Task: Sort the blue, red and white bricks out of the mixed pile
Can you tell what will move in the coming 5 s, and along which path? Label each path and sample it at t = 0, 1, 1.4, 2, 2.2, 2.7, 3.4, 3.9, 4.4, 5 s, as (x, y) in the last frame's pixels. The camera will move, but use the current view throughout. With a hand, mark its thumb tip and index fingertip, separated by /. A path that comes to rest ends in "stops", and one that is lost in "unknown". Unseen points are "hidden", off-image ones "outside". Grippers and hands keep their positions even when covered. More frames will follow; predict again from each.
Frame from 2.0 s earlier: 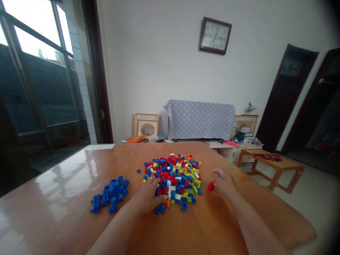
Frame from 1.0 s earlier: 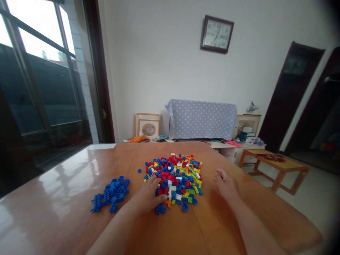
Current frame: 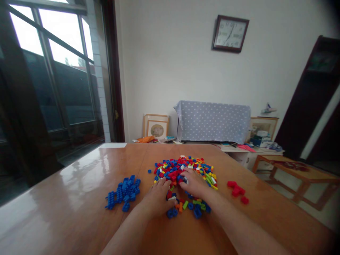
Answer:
left hand: (175, 202)/(172, 182) (171, 198)/(173, 186) (166, 190)/(172, 186) (175, 189)/(176, 181) (179, 199)/(177, 186) (185, 211)/(173, 180) (182, 205)/(170, 179) (175, 200)/(169, 180) (176, 199)/(177, 181) (169, 192)/(173, 186)
right hand: (182, 184)/(181, 176) (201, 175)/(198, 171) (206, 176)/(205, 174) (200, 174)/(197, 170) (197, 173)/(193, 168) (174, 163)/(174, 160) (176, 180)/(175, 179) (190, 184)/(188, 186) (192, 193)/(190, 186) (203, 175)/(200, 173)

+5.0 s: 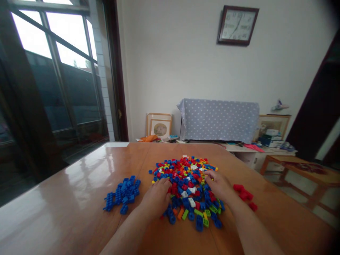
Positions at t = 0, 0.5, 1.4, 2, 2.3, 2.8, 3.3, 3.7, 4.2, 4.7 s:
small red brick: hidden hidden hidden (195, 184) (195, 185) (194, 186) (194, 187) (192, 188) (189, 190) (215, 172)
left hand: (169, 195)/(173, 188) (179, 201)/(179, 190) (173, 195)/(178, 187) (174, 197)/(177, 194) (173, 197)/(176, 194) (184, 209)/(188, 197) (178, 200)/(178, 197) (176, 193)/(178, 194) (180, 198)/(185, 190) (181, 195)/(182, 186)
right hand: (206, 177)/(202, 174) (201, 184)/(196, 181) (190, 187)/(190, 186) (191, 186)/(193, 188) (195, 182)/(195, 185) (190, 188)/(193, 190) (190, 192)/(191, 190) (191, 185)/(190, 187) (188, 193)/(186, 190) (208, 172)/(208, 170)

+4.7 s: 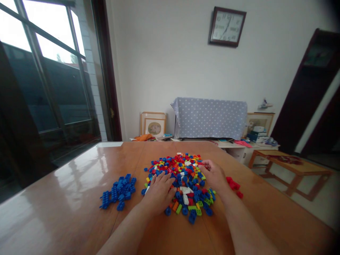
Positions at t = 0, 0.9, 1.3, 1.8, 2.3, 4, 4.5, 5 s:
pile of mixed colored bricks: (181, 183) (181, 183) (181, 183) (181, 183) (181, 183) (180, 182) (174, 178) (178, 185)
small red brick: (207, 166) (240, 185) hidden hidden hidden hidden hidden hidden
left hand: (176, 189)/(177, 181) (173, 189)/(172, 179) (173, 189)/(172, 179) (173, 190)/(172, 180) (177, 193)/(173, 178) (184, 210)/(177, 181) (178, 200)/(181, 182) (186, 212)/(180, 181)
right hand: (200, 166)/(201, 165) (235, 184)/(234, 184) (223, 186)/(226, 177) (223, 181)/(224, 180) (208, 183)/(206, 181) (183, 159)/(184, 159) unknown

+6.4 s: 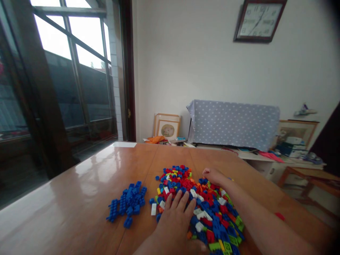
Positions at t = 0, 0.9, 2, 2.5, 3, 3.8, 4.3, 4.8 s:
left hand: (208, 254)/(198, 201) (209, 254)/(196, 199) (207, 252)/(196, 198) (206, 251)/(197, 202) (204, 250)/(197, 200) (204, 240)/(191, 197) (204, 241)/(195, 199) (184, 198)/(179, 185)
right hand: (203, 176)/(204, 178) (221, 174)/(221, 176) (222, 174)/(220, 174) unknown

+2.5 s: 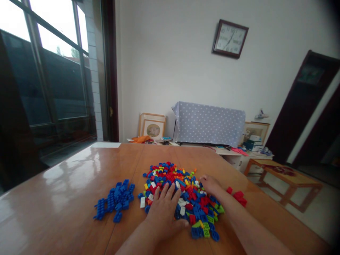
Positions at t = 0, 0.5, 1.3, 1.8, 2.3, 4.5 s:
pile of mixed colored bricks: (183, 196) (180, 197) (181, 197) (180, 197) (182, 198) (175, 198)
left hand: (189, 226)/(182, 190) (188, 226)/(182, 188) (187, 218)/(177, 187) (188, 218)/(180, 188) (171, 187)/(166, 178) (135, 188)/(138, 186)

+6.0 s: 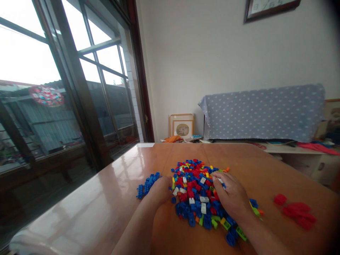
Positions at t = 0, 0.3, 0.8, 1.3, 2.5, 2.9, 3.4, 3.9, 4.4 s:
small blue brick: hidden (161, 173) (150, 178) (150, 176) hidden hidden hidden hidden hidden
left hand: (169, 192)/(172, 190) (162, 175)/(163, 173) (151, 181)/(152, 180) (151, 177)/(152, 173) (163, 183)/(163, 177) (166, 185)/(169, 186) (169, 204)/(177, 203) (175, 214)/(183, 207) (178, 207)/(184, 202)

